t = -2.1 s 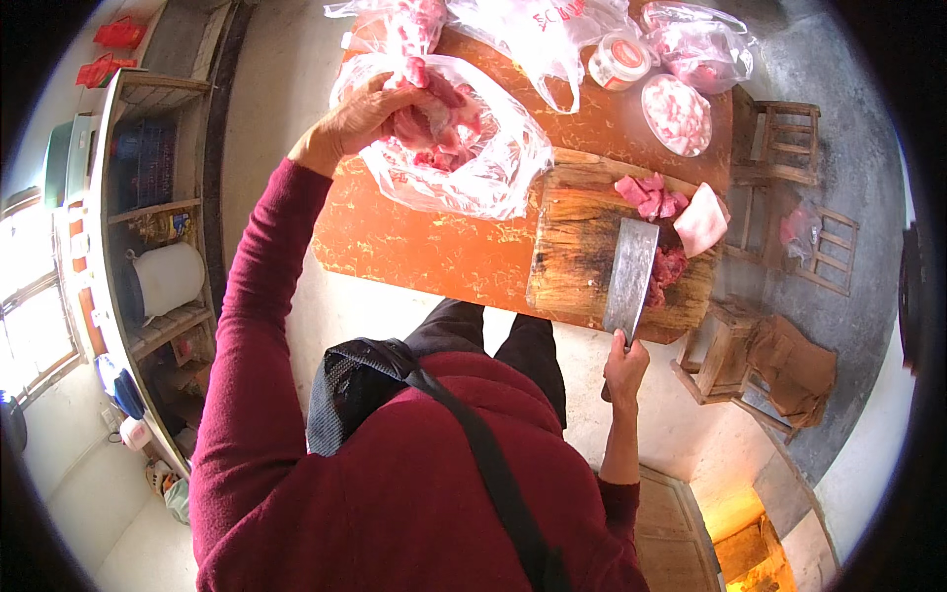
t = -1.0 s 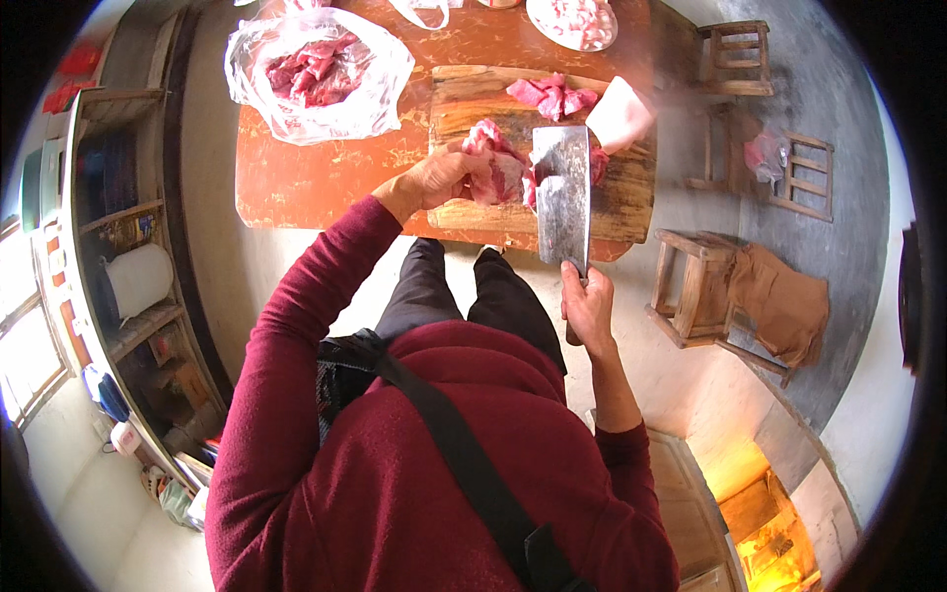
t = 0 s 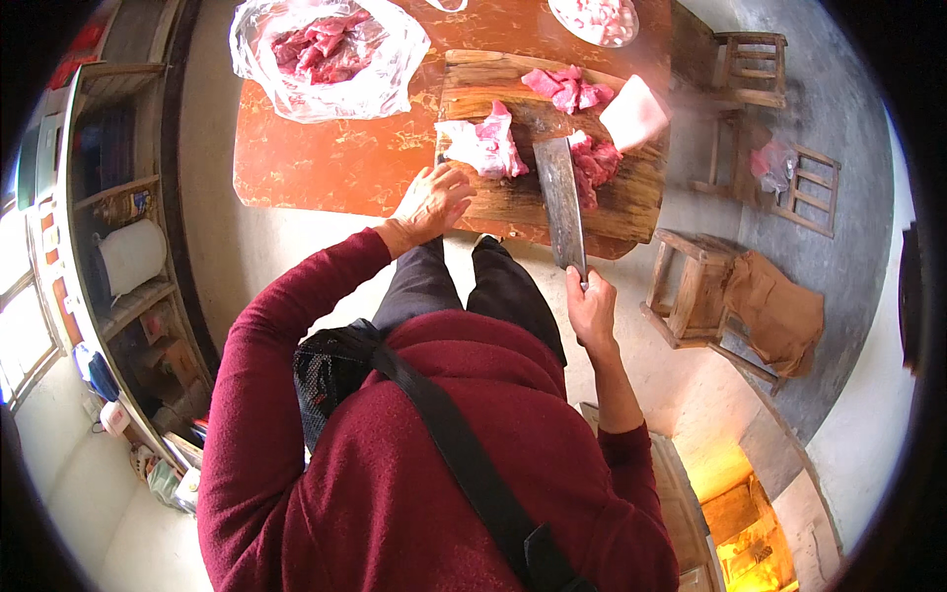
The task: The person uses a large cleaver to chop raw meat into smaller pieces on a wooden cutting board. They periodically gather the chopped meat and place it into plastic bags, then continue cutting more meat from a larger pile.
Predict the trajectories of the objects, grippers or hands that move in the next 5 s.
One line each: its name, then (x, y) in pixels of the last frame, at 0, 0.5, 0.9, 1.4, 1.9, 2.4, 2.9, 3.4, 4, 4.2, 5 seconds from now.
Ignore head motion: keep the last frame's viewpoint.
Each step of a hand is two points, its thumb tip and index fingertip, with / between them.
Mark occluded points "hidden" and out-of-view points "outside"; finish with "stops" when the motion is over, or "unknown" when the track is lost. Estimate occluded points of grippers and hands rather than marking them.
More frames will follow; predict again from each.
large metal cleaver: (561, 209) (530, 196) (519, 182) (481, 111) (550, 159) (548, 163) (513, 201) (489, 129) (492, 195) (490, 196) (488, 178)
fatty chunk of raw meat: (485, 145) (480, 133) (478, 133) (474, 136) (466, 140) (489, 162) (486, 166) (482, 171) (464, 170) (464, 167) (446, 152)
left hand: (465, 205)/(473, 193) (496, 182)/(501, 166) (499, 175)/(501, 158) (496, 178)/(495, 166) (472, 162)/(471, 144) (462, 159)/(460, 153) (484, 176)/(488, 156) (480, 181)/(489, 163) (465, 188)/(472, 167) (465, 184)/(473, 171) (449, 160)/(456, 144)
right hand: (571, 268)/(575, 283) (547, 255)/(557, 270) (537, 242)/(548, 258) (507, 164)/(519, 182) (557, 218)/(564, 240) (554, 227)/(561, 248) (525, 259)/(531, 273) (502, 188)/(509, 209) (508, 253)/(518, 267) (504, 254)/(513, 269) (505, 233)/(515, 250)

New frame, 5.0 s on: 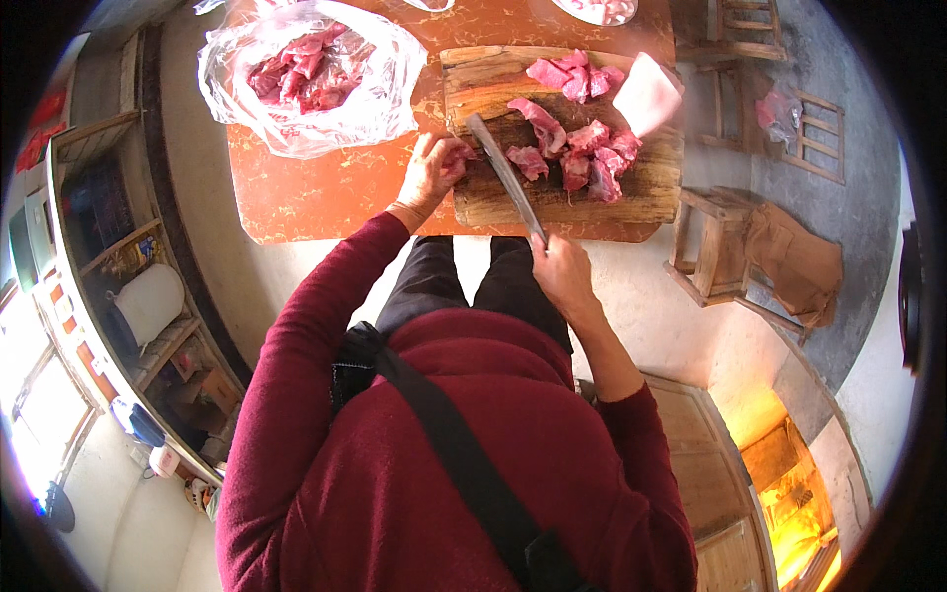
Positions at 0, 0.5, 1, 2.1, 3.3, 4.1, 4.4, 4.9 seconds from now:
large metal cleaver: (507, 181) (505, 188) (461, 136) (535, 160) (556, 193) (483, 133) (603, 194) (606, 190)
strip of raw meat: (539, 124) (539, 124) (539, 124) (539, 124) (498, 147) (498, 141) hidden hidden
left hand: (464, 166)/(468, 149) (476, 183)/(473, 155) (473, 181)/(474, 169) (517, 180)/(523, 165) (495, 167)/(488, 138) (473, 157)/(475, 145) (506, 132)/(503, 106) (566, 180)/(576, 114)
right hand: (534, 236)/(545, 249) (532, 250)/(544, 261) (495, 197)/(506, 211) (550, 226)/(556, 244) (565, 258)/(564, 267) (517, 204)/(525, 212) (601, 261)/(599, 268) (599, 251)/(601, 263)

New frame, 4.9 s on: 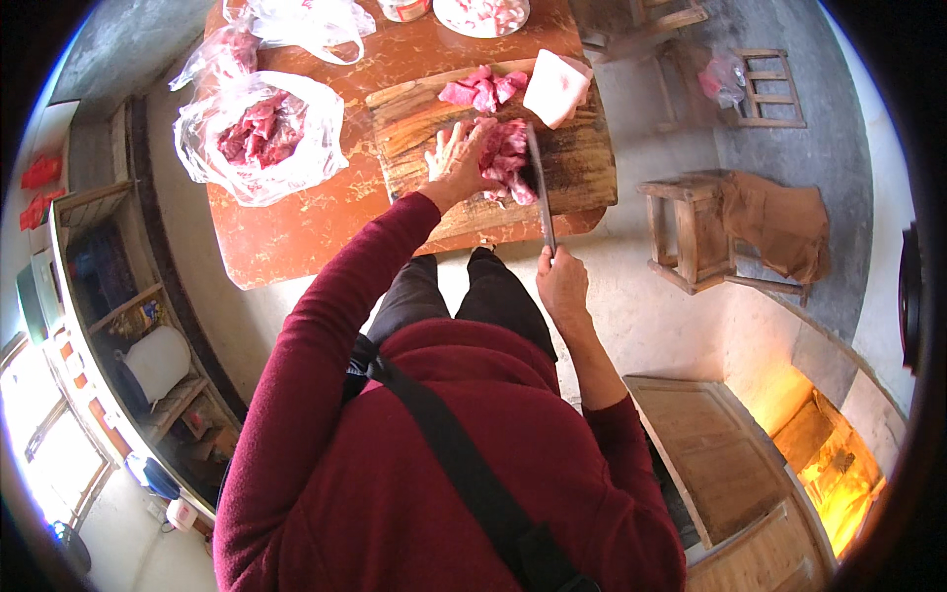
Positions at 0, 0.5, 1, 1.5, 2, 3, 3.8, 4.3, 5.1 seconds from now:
large metal cleaver: (540, 188) (514, 164) (519, 144) (529, 147) stops
small clear plastic bag: hidden hidden hidden hidden hidden (409, 586) (399, 552) (366, 486) (460, 362)
left hand: (499, 188)/(493, 124) (469, 175)/(452, 113) (455, 175)/(434, 135) (355, 252)/(341, 237) (303, 442)/(295, 434) (421, 526)/(427, 527) (425, 531)/(440, 535) (401, 425)/(420, 422) (425, 312)/(442, 294)
right hand: (544, 247)/(552, 260) (547, 213)/(561, 223) (563, 170)/(576, 170) (565, 164)/(578, 137) (297, 394)/(296, 389) (397, 584)/(401, 583) (382, 542)/(383, 538) (401, 484)/(391, 478) (495, 417)/(492, 417)

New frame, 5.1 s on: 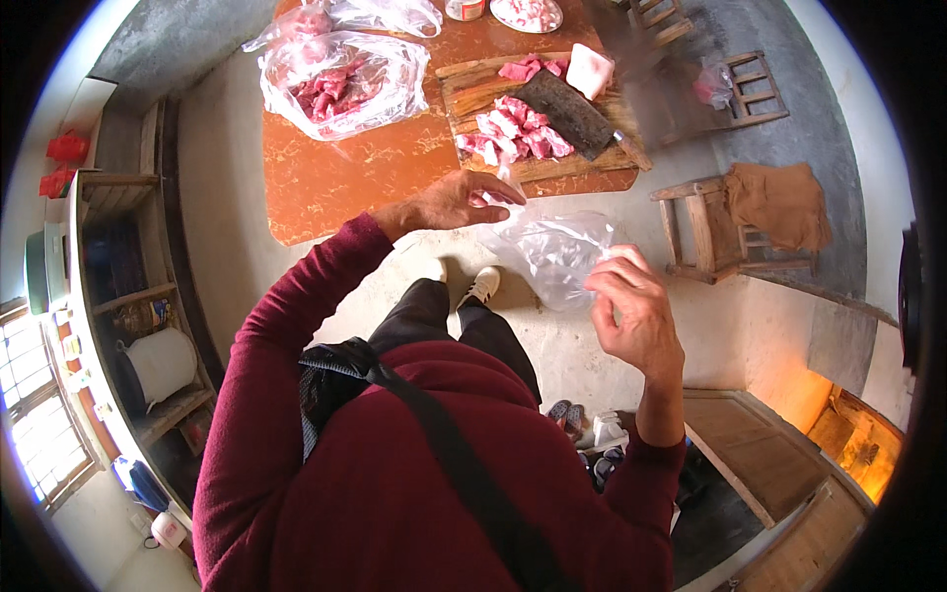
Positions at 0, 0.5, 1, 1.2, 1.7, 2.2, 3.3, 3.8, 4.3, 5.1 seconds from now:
small clear plastic bag: (550, 252) (598, 249) (604, 242) (614, 238) (629, 223) (641, 190) (395, 148) (392, 172) (382, 152) (363, 156)
handful of chopped meat: (503, 118) (503, 118) (516, 121) (517, 120) (517, 115) (531, 70) (279, 101) (374, 136) (382, 149) hidden
handful of chopped meat: hidden hidden hidden hidden hidden (499, 127) (499, 127) (499, 127) (499, 127) (503, 148)
left hand: (507, 217)/(520, 205) (513, 162)/(524, 108) (515, 157)/(538, 118) (526, 159)/(551, 125) (523, 133)/(533, 120) (538, 84)/(535, 76) (276, 104)/(281, 96) (405, 148)/(405, 141) (405, 190)/(392, 138) (477, 166)/(527, 146)
right hand: (599, 291)/(598, 285) (654, 268)/(662, 258) (679, 251)/(678, 246) (684, 236)/(683, 232) (690, 215)/(685, 212) (694, 192)/(691, 182) (428, 124)/(401, 102) (429, 126)/(421, 123) (440, 132)/(432, 124) (415, 193)/(412, 186)

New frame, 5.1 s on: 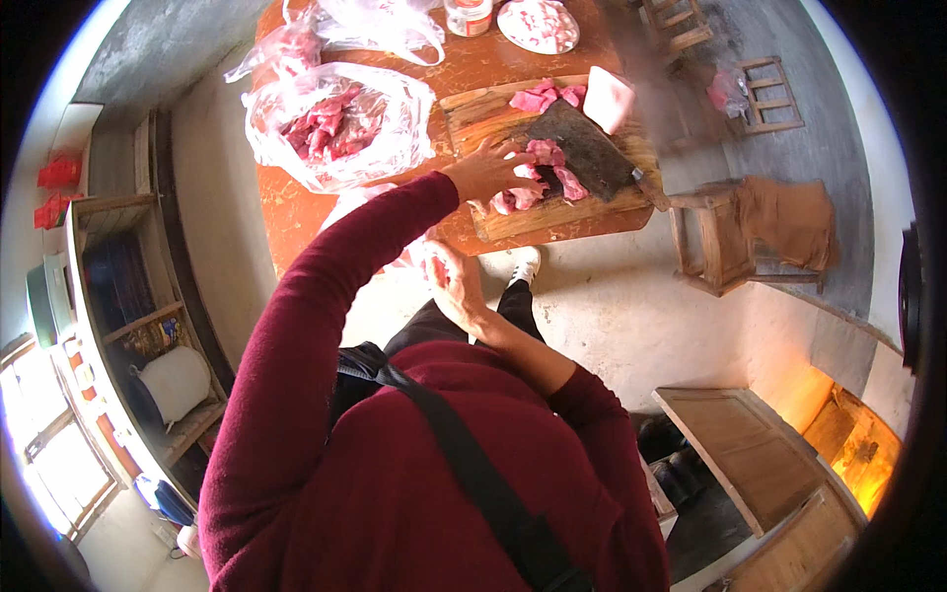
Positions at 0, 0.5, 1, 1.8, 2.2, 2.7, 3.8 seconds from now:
small clear plastic bag: (370, 215) (367, 202) (396, 224) (408, 211) (418, 208) (409, 209) (400, 190)
handful of chopped meat: (516, 189) (511, 178) (378, 195) (395, 199) (403, 198) hidden hidden
left hand: (489, 208)/(542, 188) (520, 185)/(525, 176) (386, 212)/(407, 187) (376, 218)/(394, 189) (387, 206)/(397, 182) (371, 191)/(373, 171) (565, 189)/(567, 146)
right hand: (427, 254)/(423, 246) (436, 240)/(430, 236) (453, 213)/(446, 196) (456, 224)/(449, 209) (469, 219)/(465, 206) (464, 233)/(455, 223) (456, 244)/(446, 245)

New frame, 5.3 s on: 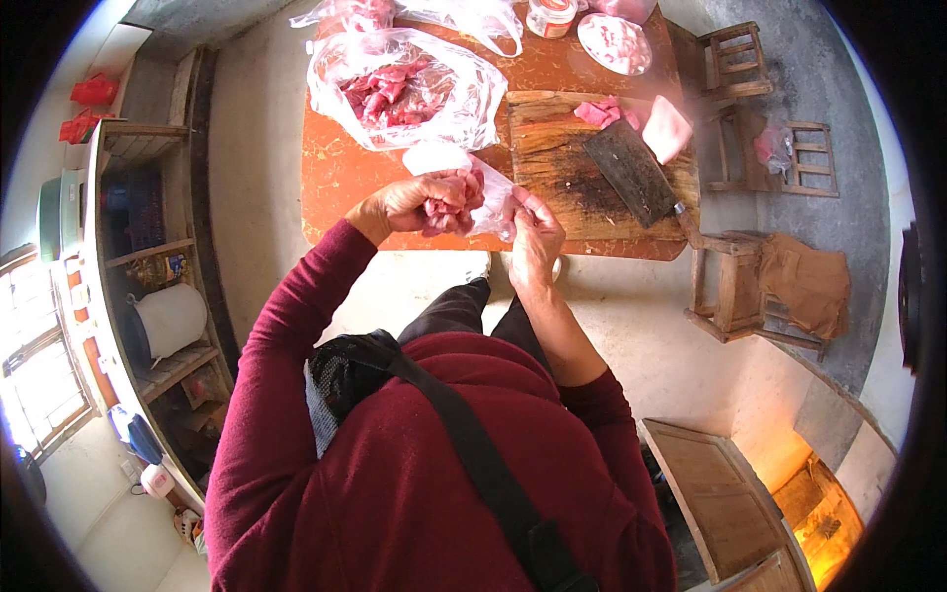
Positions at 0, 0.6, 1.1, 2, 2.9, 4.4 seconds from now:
large white plastic bag of meat: (404, 89) (404, 89) (404, 89) (404, 89) (404, 89) (337, 92)
small clear plastic bag: (471, 184) (452, 182) (447, 186) (407, 199) outside outside
left hand: (464, 200)/(471, 195) (455, 210)/(473, 213) (444, 158)/(454, 164) (367, 193)/(377, 177) (299, 180)/(312, 167) (270, 66)/(287, 66)
right hand: (515, 206)/(513, 189) (500, 219)/(494, 191) (500, 220)/(493, 191) (404, 173)/(410, 177) outside (445, 80)/(438, 83)

